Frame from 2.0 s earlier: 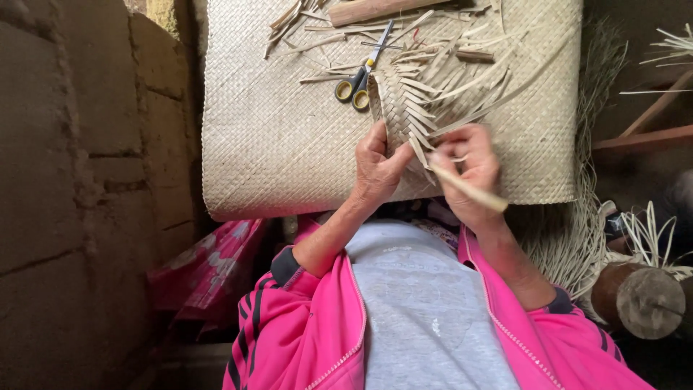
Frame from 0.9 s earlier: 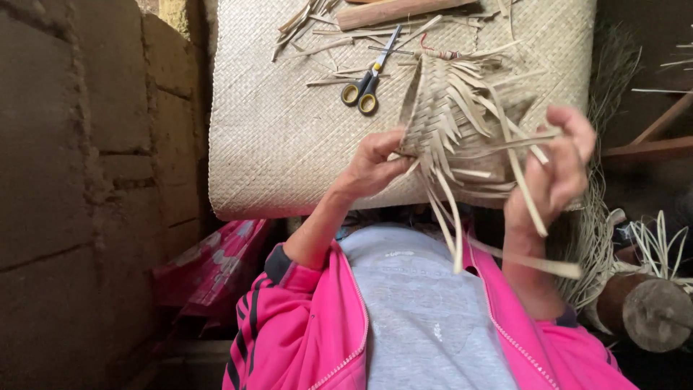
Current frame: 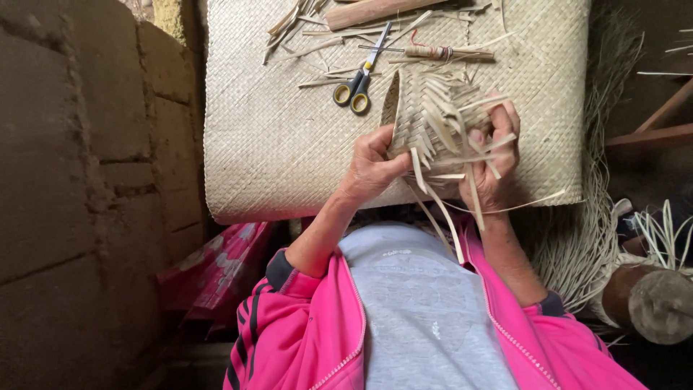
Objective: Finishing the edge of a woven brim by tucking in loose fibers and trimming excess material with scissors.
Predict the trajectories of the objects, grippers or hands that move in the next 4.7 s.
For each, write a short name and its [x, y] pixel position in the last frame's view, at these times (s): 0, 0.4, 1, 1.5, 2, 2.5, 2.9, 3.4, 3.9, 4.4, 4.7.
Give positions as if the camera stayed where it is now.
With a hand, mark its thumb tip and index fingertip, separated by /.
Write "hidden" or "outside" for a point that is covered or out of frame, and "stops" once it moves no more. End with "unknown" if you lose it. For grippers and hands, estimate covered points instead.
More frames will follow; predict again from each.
small woven palm basket with loose fibers: [439, 121] [447, 110] [440, 104] [437, 106] [442, 112] [447, 103] [450, 105] [458, 93] [452, 97] [450, 105] [459, 106]
left hand: [418, 154]/[413, 145] [421, 150]/[425, 144] [415, 133]/[409, 122] [417, 130]/[407, 116] [423, 136]/[418, 137] [428, 132]/[414, 125] [434, 127]/[432, 116] [421, 127]/[418, 119] [428, 119]/[420, 113] [423, 133]/[416, 122] [434, 141]/[427, 129]
right hand: [477, 134]/[489, 102] [496, 134]/[509, 117] [485, 107]/[493, 89] [471, 121]/[484, 100] [480, 153]/[490, 140] [492, 108]/[489, 84] [485, 127]/[487, 99] [503, 87]/[504, 69] [492, 107]/[496, 80] [475, 137]/[487, 106] [506, 154]/[508, 116]

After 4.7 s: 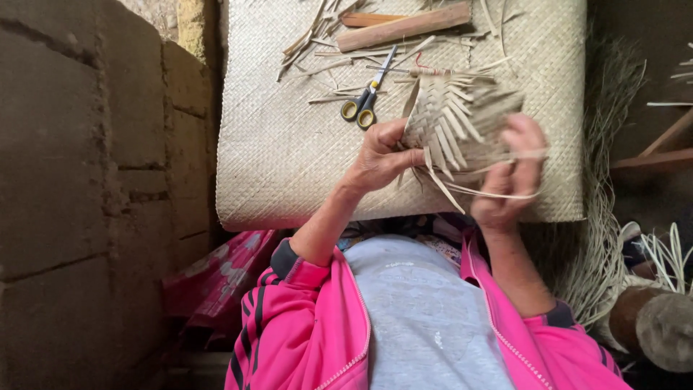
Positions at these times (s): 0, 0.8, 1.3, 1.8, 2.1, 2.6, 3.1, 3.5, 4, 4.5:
small woven palm basket with loose fibers: [457, 122] [453, 127] [448, 103] [443, 103] [446, 106] [453, 128] [454, 119] [456, 115] [448, 121] [450, 121]
left hand: [434, 156]/[427, 144] [435, 164]/[432, 134] [428, 142]/[424, 132] [426, 141]/[418, 135] [424, 139]/[417, 121] [424, 170]/[428, 158] [433, 157]/[429, 146] [422, 147]/[416, 134] [419, 142]/[410, 139] [431, 158]/[418, 139]
right hand: [501, 167]/[503, 132] [484, 137]/[497, 109] [485, 130]/[502, 97] [462, 138]/[482, 111] [457, 152]/[473, 132] [466, 139]/[498, 94] [459, 137]/[500, 84] [460, 141]/[511, 93] [448, 153]/[492, 117] [451, 148]/[488, 96]

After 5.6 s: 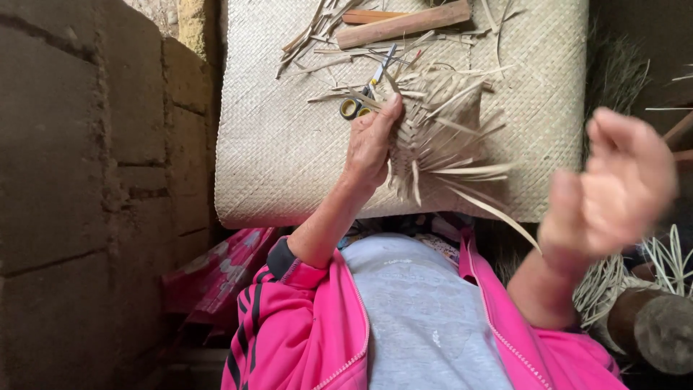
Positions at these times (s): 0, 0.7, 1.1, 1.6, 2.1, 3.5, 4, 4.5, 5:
small woven palm basket with loose fibers: [435, 130] [424, 130] [421, 126] [423, 133] [421, 134] [414, 129] [415, 122] [421, 127] [423, 125]
left hand: [398, 99]/[406, 119] [398, 129]/[402, 139] [421, 123]/[416, 123] [402, 119]/[411, 148] [402, 113]/[415, 138] [406, 145]/[407, 164] [417, 116]/[411, 120] [419, 127]/[423, 148] [416, 127]/[420, 146]
right hand: [568, 166]/[646, 131] [446, 138]/[445, 121] [433, 154]/[430, 144] [458, 131]/[448, 113] [421, 141]/[431, 126] [432, 108]/[445, 119] [432, 130]/[435, 139] [462, 129]/[446, 99] [472, 121]/[454, 95]

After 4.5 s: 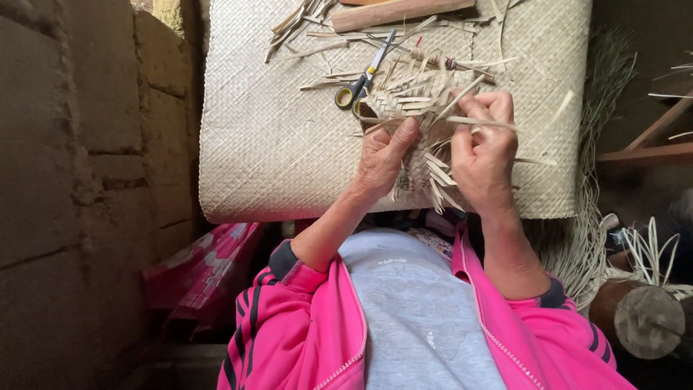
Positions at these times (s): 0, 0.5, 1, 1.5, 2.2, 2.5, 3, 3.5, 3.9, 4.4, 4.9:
left hand: [420, 121]/[423, 143] [416, 120]/[419, 140] [426, 108]/[429, 133] [428, 140]/[423, 160] [423, 147]/[412, 171] [408, 123]/[414, 126] [408, 109]/[412, 127] [416, 116]/[417, 140] [417, 138]/[421, 154] [417, 142]/[418, 159] [414, 154]/[412, 154]
right hand: [466, 125]/[451, 92] [477, 116]/[460, 88] [429, 127]/[441, 125] [435, 113]/[453, 116] [445, 97]/[452, 110] [443, 114]/[450, 122] [443, 119]/[441, 117] [430, 118]/[439, 115] [430, 110]/[442, 111] [438, 107]/[440, 114] [438, 113]/[447, 123]

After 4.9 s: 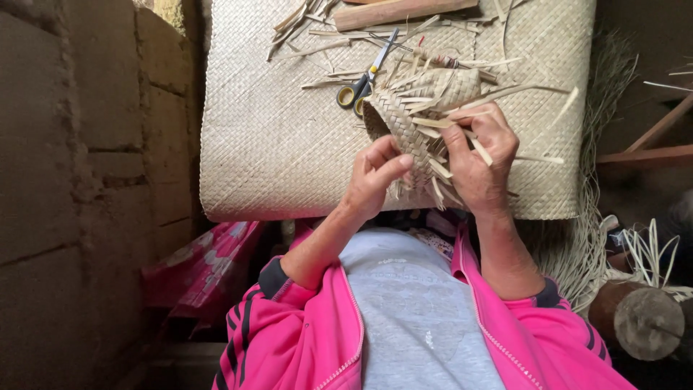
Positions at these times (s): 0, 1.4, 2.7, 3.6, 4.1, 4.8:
small woven palm basket with loose fibers: [420, 117] [427, 123] [420, 122] [437, 127] [437, 134] [428, 128]
left hand: [416, 155]/[414, 156] [412, 110]/[420, 116] [424, 143]/[421, 164] [414, 125]/[420, 133] [429, 123]/[438, 131] [424, 149]/[423, 164]
right hand: [441, 115]/[450, 125] [420, 146]/[416, 139] [440, 104]/[450, 112] [445, 141]/[455, 147] [451, 139]/[450, 125] [434, 118]/[446, 124]

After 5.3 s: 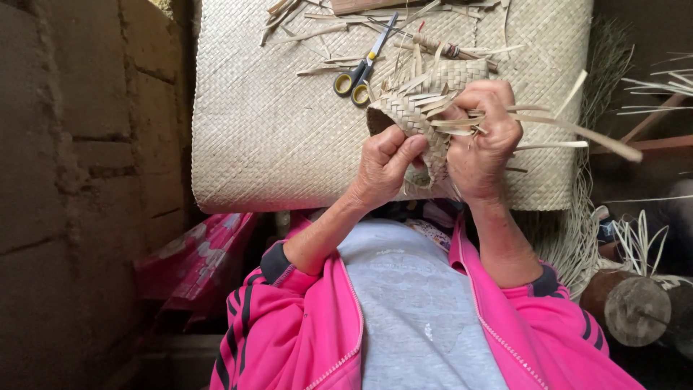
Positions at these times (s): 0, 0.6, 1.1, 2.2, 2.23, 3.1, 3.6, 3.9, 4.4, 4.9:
small woven palm basket with loose fibers: [426, 119] [427, 120] [437, 122] [431, 109] [431, 108] [432, 109] [436, 116] [437, 114] [432, 106] [432, 110]
left hand: [421, 138]/[419, 156] [443, 150]/[427, 120] [432, 114]/[440, 114] [429, 122]/[429, 141] [428, 123]/[429, 141] [442, 126]/[423, 104] [425, 109]/[430, 110] [431, 108]/[435, 107] [426, 120]/[425, 138] [432, 128]/[425, 153]
right hand: [442, 95]/[452, 110] [443, 113]/[450, 122] [454, 121]/[450, 113] [453, 79]/[462, 90] [452, 81]/[462, 91] [443, 111]/[450, 115] [450, 121]/[444, 106] [444, 101]/[453, 96] [439, 89]/[456, 91] [462, 79]/[463, 84]

